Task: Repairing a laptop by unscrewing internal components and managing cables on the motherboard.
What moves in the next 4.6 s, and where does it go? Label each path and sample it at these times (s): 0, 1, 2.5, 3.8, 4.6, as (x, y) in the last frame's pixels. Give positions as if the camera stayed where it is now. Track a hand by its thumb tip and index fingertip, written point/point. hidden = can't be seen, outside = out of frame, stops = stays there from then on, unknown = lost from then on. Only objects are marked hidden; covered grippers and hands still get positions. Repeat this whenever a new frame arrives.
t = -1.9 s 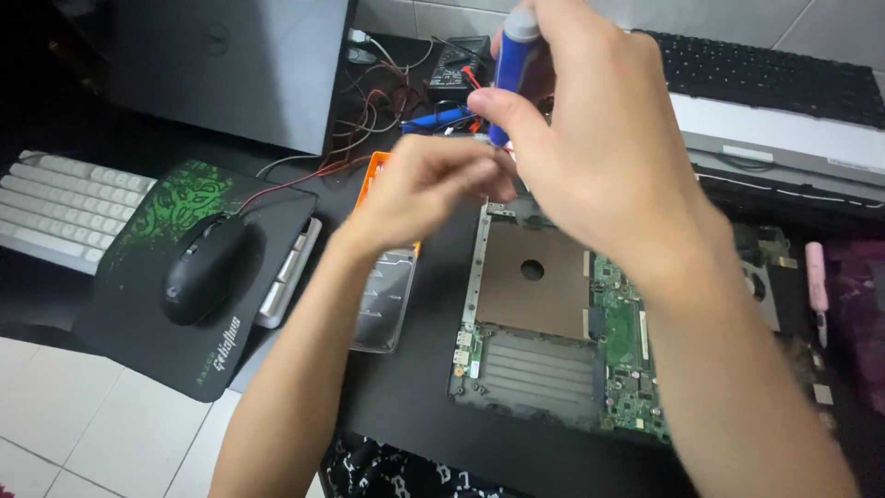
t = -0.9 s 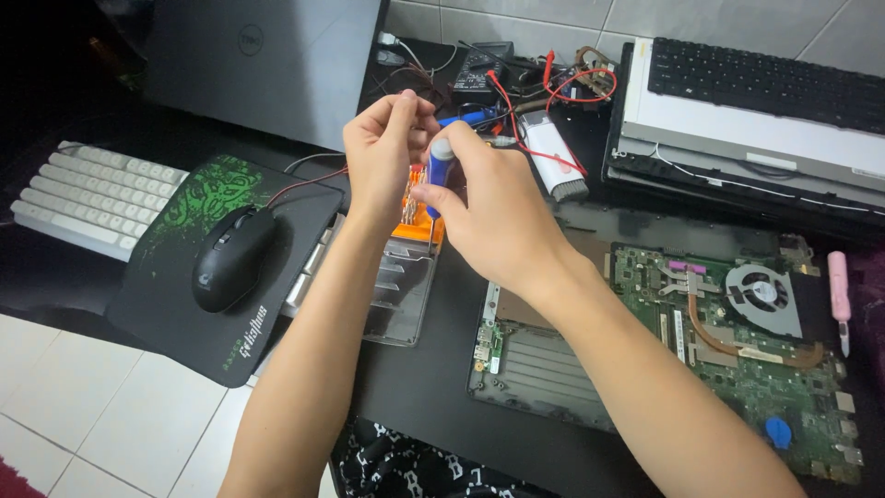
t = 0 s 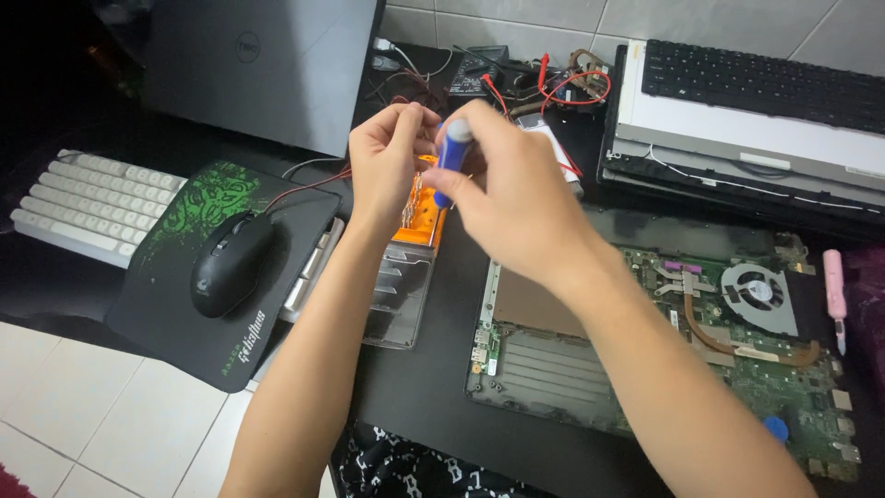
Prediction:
blue and grey screwdriver: (449, 166) (636, 89) (601, 103) (586, 109) (589, 106)
left hand: (419, 109)/(437, 130) (548, 232)/(560, 204) (540, 216)/(543, 230) (543, 217)/(545, 217) (542, 222)/(543, 217)
right hand: (427, 178)/(448, 160) (619, 85)/(636, 68) (572, 110)/(612, 94) (542, 123)/(596, 115) (544, 122)/(599, 115)

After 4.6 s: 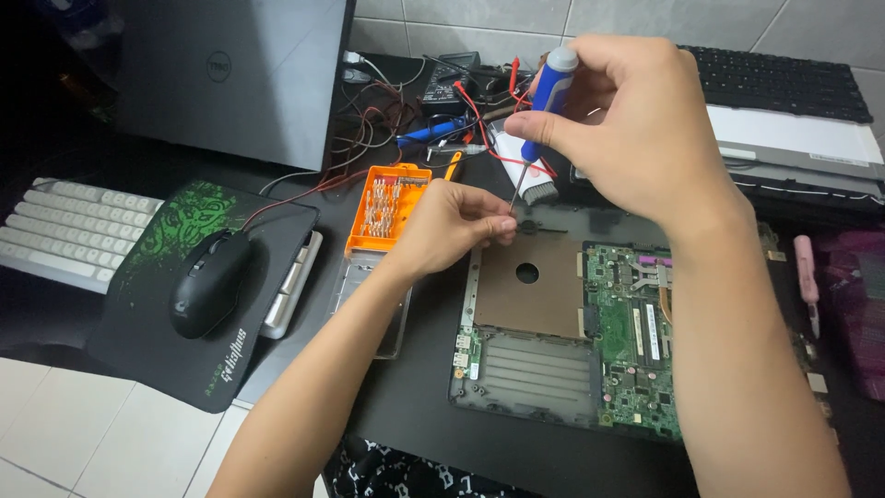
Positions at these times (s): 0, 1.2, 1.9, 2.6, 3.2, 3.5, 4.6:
blue and grey screwdriver: (545, 111) (546, 109) (532, 114) (511, 122) (500, 122) (500, 126) (499, 161)
left hand: (515, 224)/(516, 219) (518, 226)/(516, 222) (488, 189)/(497, 180) (509, 183)/(510, 185) (505, 180)/(504, 185) (504, 182)/(503, 188) (510, 191)/(509, 196)
right hand: (503, 128)/(554, 119) (505, 126)/(557, 117) (495, 132)/(543, 122) (483, 136)/(520, 127) (486, 122)/(490, 87) (486, 126)/(489, 92) (484, 136)/(497, 147)

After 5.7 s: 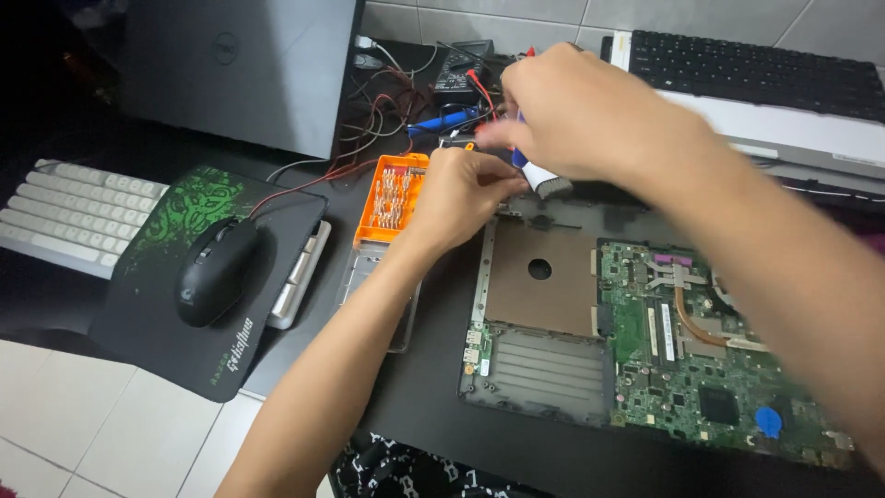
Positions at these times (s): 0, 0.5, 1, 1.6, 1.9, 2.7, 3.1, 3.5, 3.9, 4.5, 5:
blue and grey screwdriver: (520, 149) (517, 135) (519, 143) (518, 136) (514, 138) (494, 93) (429, 163) (411, 179) (409, 185) (411, 180) (488, 116)
left hand: (525, 185)/(523, 182) (523, 186)/(521, 188) (529, 183)/(527, 182) (523, 182)/(499, 195) (522, 184)/(499, 202) (509, 169)/(509, 175) (354, 90)/(405, 124) (380, 106)/(407, 113) (380, 110)/(404, 124) (387, 109)/(408, 136) (459, 174)/(467, 176)
right hand: (481, 138)/(533, 127) (503, 158)/(510, 135) (482, 172)/(554, 159) (506, 172)/(533, 145) (515, 155)/(557, 138) (470, 111)/(490, 86) (411, 177)/(424, 152) (396, 192)/(420, 184) (393, 196)/(420, 191) (395, 193)/(416, 182) (466, 136)/(474, 107)

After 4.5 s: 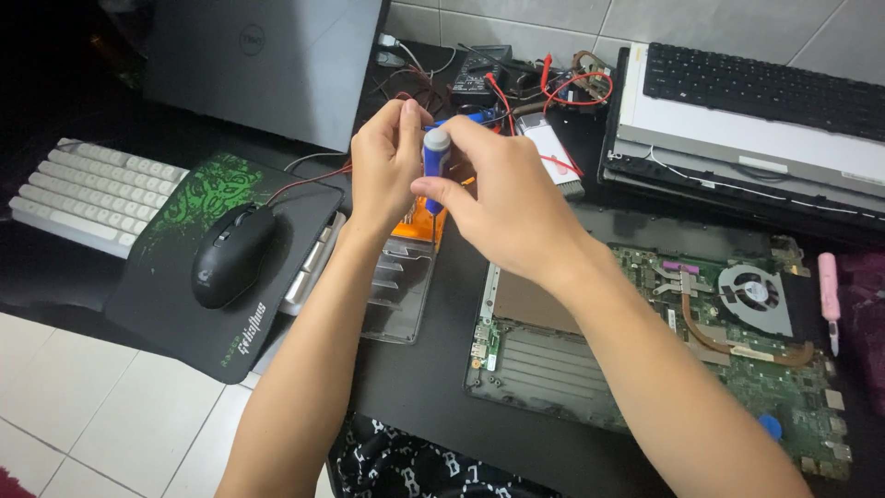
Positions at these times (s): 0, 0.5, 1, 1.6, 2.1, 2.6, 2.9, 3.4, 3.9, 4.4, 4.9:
blue and grey screwdriver: (434, 173) (517, 113) (582, 94) (571, 102) (570, 102) (567, 106) (564, 109) (544, 108) (536, 114) stops
left hand: (412, 104)/(429, 132) (477, 172)/(484, 175) (540, 238)/(534, 214) (539, 222)/(537, 213) (539, 219)/(536, 216) (538, 220)/(539, 212) (539, 205)/(544, 198) (529, 184)/(530, 180) stops
right hand: (417, 185)/(438, 175) (494, 131)/(504, 103) (557, 103)/(586, 99) (548, 113)/(579, 114) (542, 113)/(586, 114) (544, 117)/(578, 115) (542, 122)/(565, 116) (526, 117)/(554, 117) (517, 124)/(550, 122) (516, 126)/(552, 125) (509, 127)/(553, 128)

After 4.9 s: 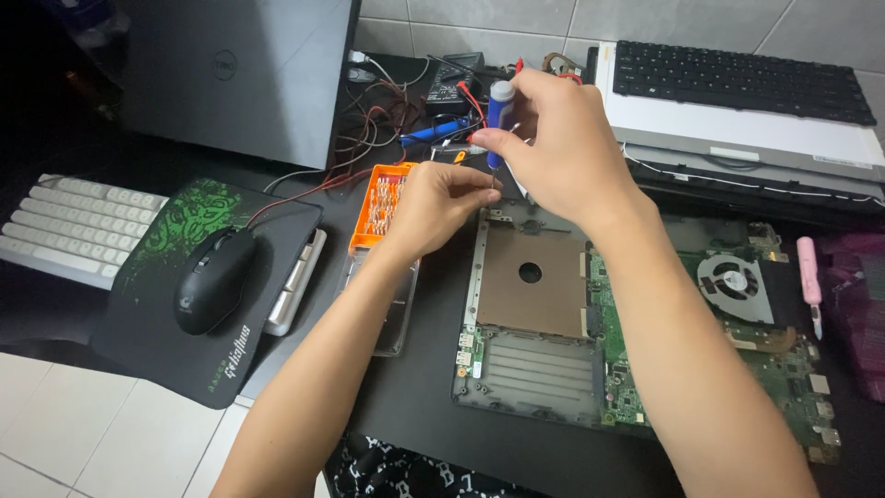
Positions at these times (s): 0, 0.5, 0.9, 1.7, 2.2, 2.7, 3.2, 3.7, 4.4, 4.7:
blue and grey screwdriver: (496, 126) (504, 128) (499, 127) (486, 162) (492, 160) (488, 147) (489, 143) (485, 165) (494, 171) (486, 136)
right hand: (473, 136)/(515, 134) (480, 130)/(479, 80) (458, 126)/(505, 130) (457, 135)/(516, 134) (453, 135)/(530, 141) (460, 153)/(488, 137) (483, 171)/(484, 139) (469, 159)/(519, 145) (466, 153)/(533, 153) (473, 154)/(528, 135)

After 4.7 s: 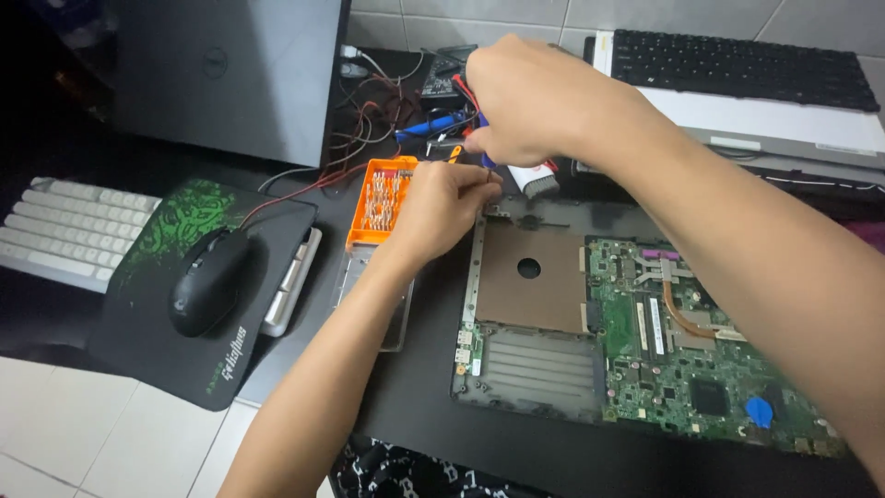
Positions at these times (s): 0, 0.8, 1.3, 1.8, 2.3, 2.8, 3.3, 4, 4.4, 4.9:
blue and grey screwdriver: (483, 127) (480, 161) (461, 128) (364, 238) (357, 254) (356, 257) (367, 232) (605, 130) (638, 149) (677, 159)
left hand: (495, 188)/(500, 190) (490, 189)/(493, 194) (466, 198)/(474, 224) (349, 131)/(360, 140) (359, 129)/(378, 142) (364, 134)/(382, 149) (370, 131)/(378, 153) (507, 254)/(556, 237) (588, 284)/(581, 271) (598, 279)/(593, 288)
right hand: (469, 146)/(525, 125) (456, 125)/(503, 124) (432, 124)/(465, 128) (332, 243)/(372, 237) (334, 258)/(375, 256) (329, 264)/(374, 260) (339, 241)/(368, 234) (573, 128)/(615, 135) (607, 148)/(631, 140) (647, 162)/(659, 148)

